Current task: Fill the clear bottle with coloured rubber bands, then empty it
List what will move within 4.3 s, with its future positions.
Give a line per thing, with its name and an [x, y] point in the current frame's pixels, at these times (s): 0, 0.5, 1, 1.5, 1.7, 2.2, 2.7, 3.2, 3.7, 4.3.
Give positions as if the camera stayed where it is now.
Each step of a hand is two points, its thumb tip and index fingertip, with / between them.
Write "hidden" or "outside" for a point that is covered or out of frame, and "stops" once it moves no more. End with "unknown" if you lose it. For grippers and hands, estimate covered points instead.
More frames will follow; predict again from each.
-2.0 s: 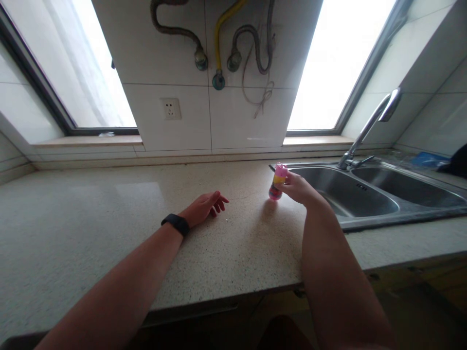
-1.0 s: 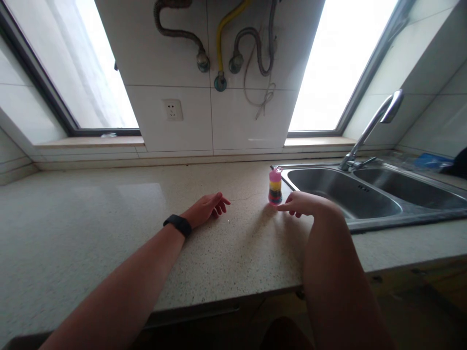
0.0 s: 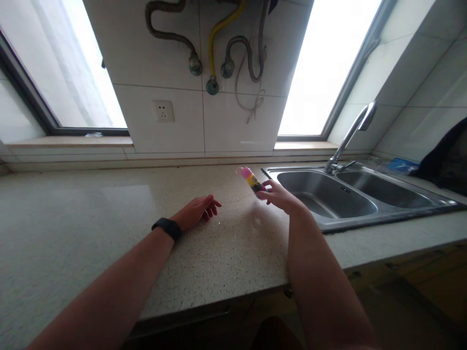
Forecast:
clear bottle of coloured rubber bands: [252, 182] [264, 180] [273, 185] stops
left hand: [213, 195]/[221, 209] [213, 196]/[220, 209] [214, 196]/[220, 210] [213, 196]/[220, 209] [211, 194]/[219, 207] [190, 183]/[203, 193] [206, 195]/[210, 200] stops
right hand: [257, 193]/[260, 189] [264, 192]/[265, 187] [268, 198]/[267, 191] [270, 202]/[277, 194] [254, 204]/[261, 203] [187, 204]/[187, 204] [200, 205]/[193, 204] stops

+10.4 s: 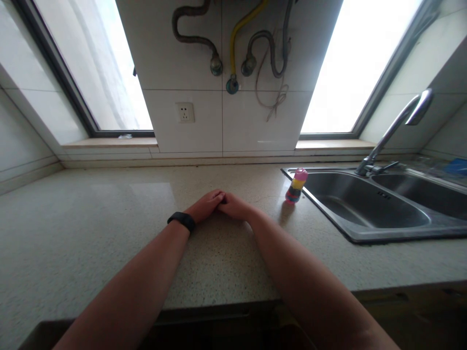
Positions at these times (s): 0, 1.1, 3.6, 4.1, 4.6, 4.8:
left hand: [225, 194]/[228, 199] [224, 195]/[229, 199] [218, 186]/[229, 200] [219, 188]/[229, 200] stops

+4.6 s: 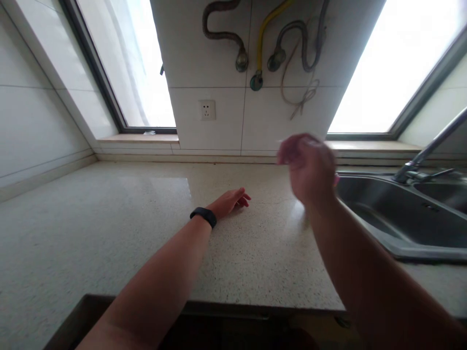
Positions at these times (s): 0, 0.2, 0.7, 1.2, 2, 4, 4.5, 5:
left hand: [244, 188]/[251, 202] [245, 189]/[251, 200] [250, 193]/[254, 202] [251, 194]/[257, 201] [253, 211]/[260, 209] [262, 200]/[265, 196] [257, 188]/[262, 190] [239, 178]/[246, 178]

